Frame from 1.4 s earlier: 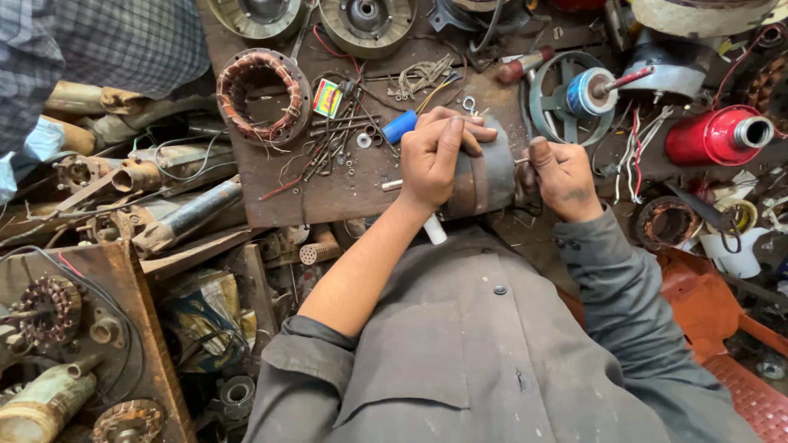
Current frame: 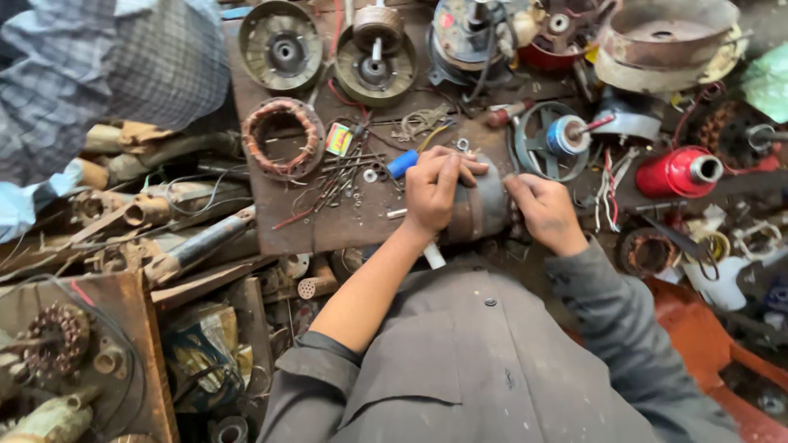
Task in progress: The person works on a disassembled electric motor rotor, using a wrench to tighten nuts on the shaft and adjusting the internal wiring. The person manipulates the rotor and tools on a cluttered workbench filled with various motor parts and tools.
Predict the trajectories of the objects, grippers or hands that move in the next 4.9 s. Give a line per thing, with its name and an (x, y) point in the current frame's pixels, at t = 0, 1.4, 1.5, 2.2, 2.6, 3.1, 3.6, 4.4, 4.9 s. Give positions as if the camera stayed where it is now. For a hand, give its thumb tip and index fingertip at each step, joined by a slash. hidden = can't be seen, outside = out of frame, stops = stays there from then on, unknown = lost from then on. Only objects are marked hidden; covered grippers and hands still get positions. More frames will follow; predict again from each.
right hand: (513, 180)/(510, 201) (510, 180)/(513, 203) (511, 180)/(515, 196) (485, 206)/(496, 207) (484, 212)/(502, 205) (482, 218)/(504, 209) (490, 218)/(507, 197) (499, 194)/(505, 195) (504, 184)/(511, 209)

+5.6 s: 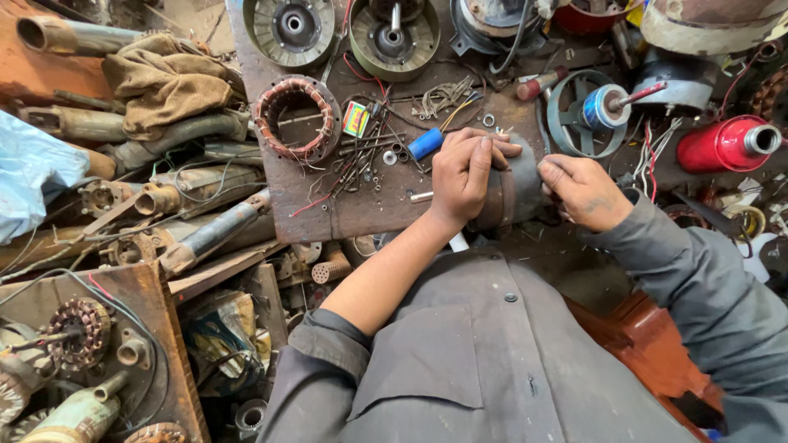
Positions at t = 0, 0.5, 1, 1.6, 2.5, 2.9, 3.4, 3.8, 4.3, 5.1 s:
left hand: (488, 140)/(500, 165) (328, 71)/(317, 70) (340, 88)/(331, 76) (352, 110)/(347, 101) (371, 172)/(358, 156) (384, 162)/(372, 136) (382, 156)/(379, 135) (381, 154)/(382, 141) (387, 160)/(399, 133) (392, 161)/(398, 131)
right hand: (542, 168)/(545, 192) (546, 173)/(551, 173) (558, 182)/(561, 184) (549, 192)/(554, 193) (545, 196)/(553, 195) (544, 198)/(550, 197) (545, 194)/(554, 195) (547, 194)/(555, 198) (545, 196)/(554, 198) (558, 196)/(564, 199)

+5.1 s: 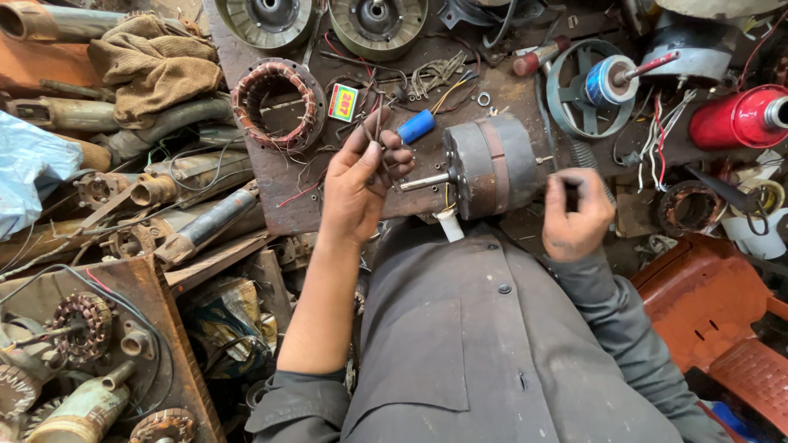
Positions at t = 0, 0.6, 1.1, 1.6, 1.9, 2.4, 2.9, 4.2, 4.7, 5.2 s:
long thin bolt: (377, 127) (427, 142) (444, 151) (468, 168) (474, 179) (476, 198) (478, 198) (289, 173) (301, 170) (428, 219)
long thin bolt: hidden (433, 144) (448, 150) (472, 165) (479, 176) (481, 195) (483, 203) (294, 192) hidden hidden
left hand: (374, 145)/(380, 111) (439, 159)/(442, 120) (454, 159)/(461, 148) (459, 169)/(471, 141) (475, 169)/(465, 156) (468, 200)/(474, 174) (469, 193)/(461, 178) (258, 172)/(264, 160) (279, 170)/(285, 159) (411, 225)/(412, 215)
right hand: (552, 177)/(559, 180) (460, 199)/(466, 185) (481, 203)/(478, 189) (494, 201)/(489, 193) (502, 206)/(497, 195) (512, 224)/(511, 213) (512, 225)/(513, 215) (364, 202)/(348, 177) (363, 214)/(351, 180) (551, 194)/(565, 185)

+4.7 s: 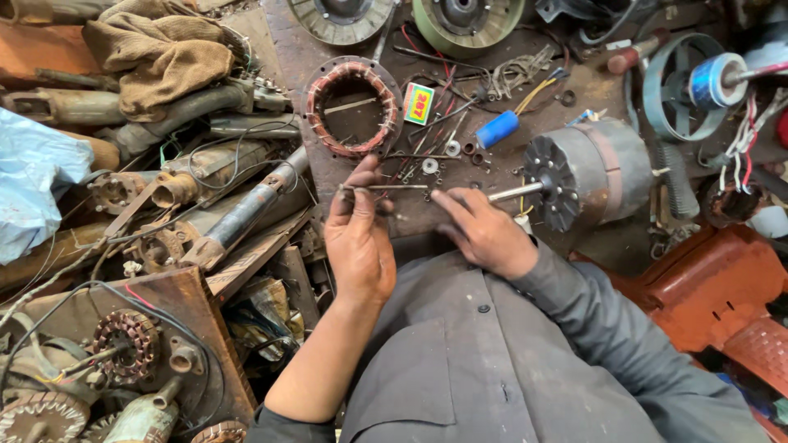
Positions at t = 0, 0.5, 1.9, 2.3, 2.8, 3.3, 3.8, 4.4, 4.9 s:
grey cylindrical electric motor: (589, 175) (589, 175) (596, 194) (597, 191) (595, 189) (593, 192) (590, 189) (590, 191) (584, 192)
long thin bolt: (384, 187) (520, 241) (511, 243) (499, 241) (515, 243) (504, 239) (531, 252) (536, 248) (562, 247)
left hand: (362, 189)/(367, 175) (503, 247)/(505, 237) (492, 248)/(491, 240) (484, 249)/(480, 240) (497, 249)/(492, 233) (489, 245)/(481, 223) (525, 256)/(525, 240) (537, 251)/(537, 247) (574, 259)/(556, 233)
right hand: (442, 232)/(434, 196) (671, 223)/(688, 214) (626, 234)/(666, 208) (626, 231)/(668, 204) (622, 233)/(665, 204) (620, 232)/(664, 204) (618, 230)/(659, 201) (619, 230)/(661, 203) (606, 240)/(643, 193)

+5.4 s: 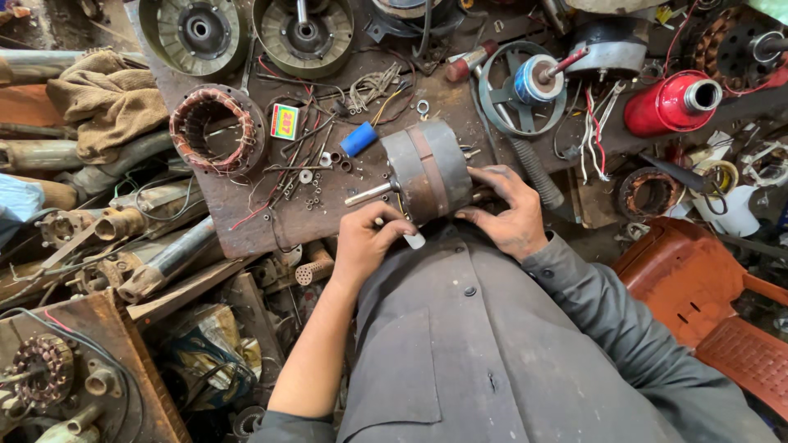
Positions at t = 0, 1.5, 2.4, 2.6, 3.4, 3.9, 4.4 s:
left hand: (405, 222)/(405, 225) (432, 226)/(409, 212) (426, 220)/(413, 223) (420, 215)/(414, 218) (415, 227)/(403, 218) (408, 228)/(405, 217) (413, 221)/(409, 216)
right hand: (460, 216)/(471, 170) (486, 189)/(490, 188) (475, 195)/(480, 181) (471, 193)/(483, 183) (487, 189)/(484, 179) (475, 205)/(487, 177) (474, 204)/(484, 175)

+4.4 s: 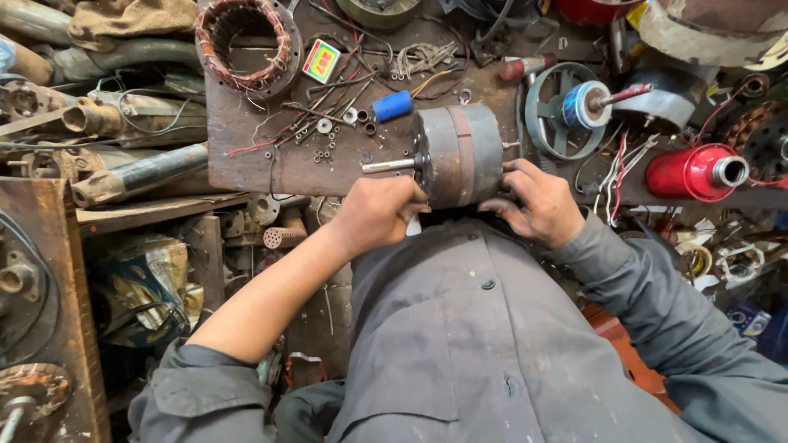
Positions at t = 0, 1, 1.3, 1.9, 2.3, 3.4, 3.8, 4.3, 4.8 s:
grey cylindrical electric motor: (458, 155) (485, 139) (485, 144) (482, 138) (474, 138) (474, 138) (474, 138) (479, 142) (478, 147)
left hand: (421, 205)/(419, 198) (432, 148)/(471, 148) (428, 161)/(472, 164) (409, 162)/(443, 133) (322, 161)/(309, 142) (446, 235)/(447, 233) (445, 117)/(438, 97) (472, 81)/(488, 83) (475, 77)/(486, 89)
right hand: (484, 208)/(504, 182) (472, 220)/(487, 168) (468, 218)/(496, 173) (471, 206)/(495, 160) (471, 212)/(503, 176) (457, 244)/(461, 219) (509, 201)/(513, 193) (499, 206)/(498, 198) (492, 200)/(506, 191)

